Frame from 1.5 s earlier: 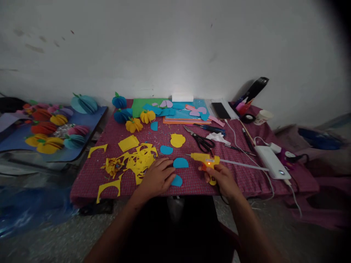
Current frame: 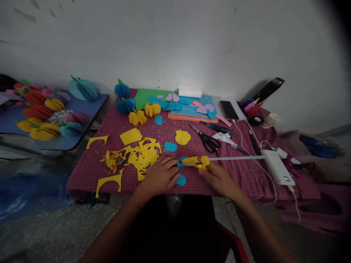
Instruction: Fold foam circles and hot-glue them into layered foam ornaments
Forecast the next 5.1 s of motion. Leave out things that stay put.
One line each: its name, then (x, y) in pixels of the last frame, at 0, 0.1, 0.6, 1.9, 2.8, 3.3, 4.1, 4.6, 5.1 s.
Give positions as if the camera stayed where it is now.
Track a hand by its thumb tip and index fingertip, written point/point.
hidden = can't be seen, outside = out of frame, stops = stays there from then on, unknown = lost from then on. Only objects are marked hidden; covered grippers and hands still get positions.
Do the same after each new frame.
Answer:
yellow hot glue gun: (197, 162) (198, 161) (201, 159) (209, 167) (202, 165) (233, 168) (235, 164) (238, 166) (238, 166)
left hand: (179, 175)/(180, 171) (179, 175)/(180, 172) (180, 175)/(181, 171) (180, 176)/(181, 172) (180, 176)/(182, 172) (180, 176)/(181, 173) (179, 182)/(182, 172) stops
right hand: (199, 170)/(197, 168) (200, 169)/(198, 169) (202, 166)/(201, 166) (210, 175)/(207, 174) (205, 173)/(203, 173) (233, 174)/(231, 175) (234, 168)/(235, 174) (195, 183)/(194, 178) (185, 183)/(184, 184)

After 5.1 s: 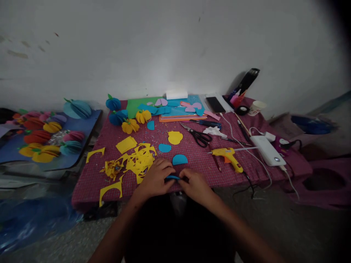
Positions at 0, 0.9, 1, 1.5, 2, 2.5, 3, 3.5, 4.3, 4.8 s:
folded blue foam circle: (173, 178) (181, 157) (181, 157) (181, 156) (180, 152) (180, 151) (180, 155) (180, 158) (180, 154) (188, 179)
left hand: (174, 180)/(176, 175) (176, 159)/(173, 162) (176, 159)/(173, 162) (176, 158)/(172, 162) (175, 152)/(171, 158) (175, 152)/(172, 157) (175, 157)/(171, 161) (175, 159)/(172, 163) (175, 155)/(172, 160) (163, 152)/(166, 145)
right hand: (181, 179)/(180, 180) (186, 156)/(186, 158) (186, 155)/(186, 157) (186, 154)/(185, 157) (185, 149)/(187, 152) (185, 149)/(185, 151) (185, 153)/(184, 155) (186, 155)/(185, 157) (186, 153)/(186, 156) (194, 174)/(194, 177)

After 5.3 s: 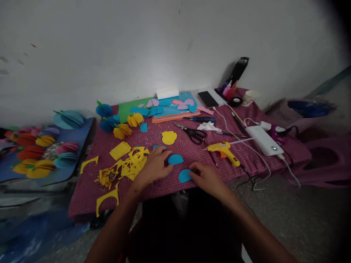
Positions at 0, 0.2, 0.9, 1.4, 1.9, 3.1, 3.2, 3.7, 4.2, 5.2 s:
folded blue foam circle: (185, 176) (186, 175) (175, 158) (175, 159) (176, 159) (175, 160) (175, 160) (175, 160) (174, 160) hidden
left hand: (171, 164)/(174, 155) (172, 166)/(175, 155) (170, 158)/(169, 162) (169, 158)/(168, 162) (170, 159)/(169, 162) (170, 159)/(169, 162) (170, 159)/(169, 162) (170, 159)/(169, 163) (169, 160)/(168, 160) (169, 160)/(172, 161)
right hand: (191, 173)/(189, 173) (192, 172)/(189, 172) (181, 155)/(181, 158) (181, 156)/(181, 158) (181, 156)/(182, 159) (181, 156)/(181, 159) (181, 156)/(181, 159) (181, 156)/(181, 158) (182, 157)/(182, 157) (179, 160)/(174, 158)

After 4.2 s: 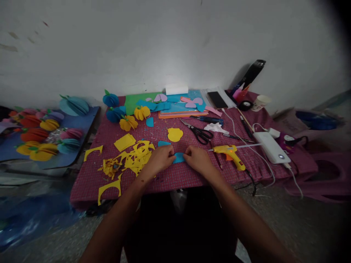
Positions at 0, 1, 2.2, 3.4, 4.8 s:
layered blue foam semicircle: (179, 159) (178, 160) (184, 158) (186, 161) (178, 163)
left hand: (174, 157)/(172, 157) (174, 157)/(177, 158) (180, 159)/(180, 154) (176, 159)/(179, 159) (174, 162)/(176, 160)
right hand: (186, 155)/(187, 156) (183, 157)/(179, 156) (200, 172)/(195, 170) (195, 165)/(189, 162) (185, 161)/(182, 159)

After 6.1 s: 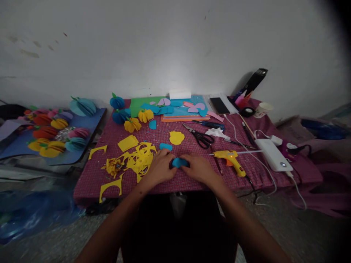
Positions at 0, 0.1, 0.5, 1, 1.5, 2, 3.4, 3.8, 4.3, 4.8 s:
yellow hot glue gun: (230, 159) (230, 159) (230, 159) (230, 159) (230, 159) (230, 159) (233, 152) (193, 155) (225, 144) (234, 153)
folded blue foam circle: (166, 147) (166, 147) (166, 147) (167, 149) (167, 147) (179, 162) (175, 184) (172, 182) (172, 183) (179, 185)
left hand: (175, 166)/(176, 161) (175, 166)/(176, 161) (171, 164)/(173, 153) (164, 150)/(166, 145) (163, 148)/(163, 150) (175, 167)/(180, 165) (173, 182)/(175, 182) (170, 183)/(172, 182) (170, 182)/(172, 182) (178, 181)/(180, 180)
right hand: (182, 166)/(180, 160) (182, 165)/(180, 159) (184, 165)/(182, 156) (190, 164)/(187, 165) (190, 164)/(187, 166) (192, 163)/(189, 160) (233, 162)/(235, 160) (194, 161)/(200, 157) (221, 152)/(225, 154) (227, 159)/(229, 160)

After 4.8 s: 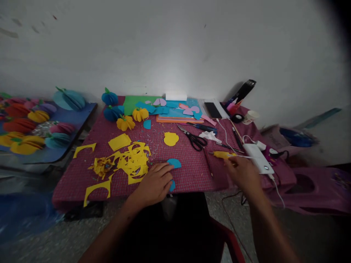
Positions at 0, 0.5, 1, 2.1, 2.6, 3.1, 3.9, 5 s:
folded blue foam circle: (172, 186) (173, 186) (173, 186) (161, 183) (165, 175) (168, 167) (161, 162) (169, 184)
red pencil: (208, 164) (186, 167) (176, 167) (176, 167) (174, 170) (184, 166) (199, 160) (202, 162)
left hand: (171, 182)/(173, 182) (171, 183)/(174, 182) (171, 183)/(174, 180) (160, 179)/(163, 181) unknown
right hand: (219, 161)/(220, 163) (190, 174)/(189, 172) (180, 177)/(178, 173) (178, 178)/(177, 172) (177, 178)/(176, 175) (170, 182)/(167, 178) (203, 167)/(201, 162) (232, 166)/(232, 163)

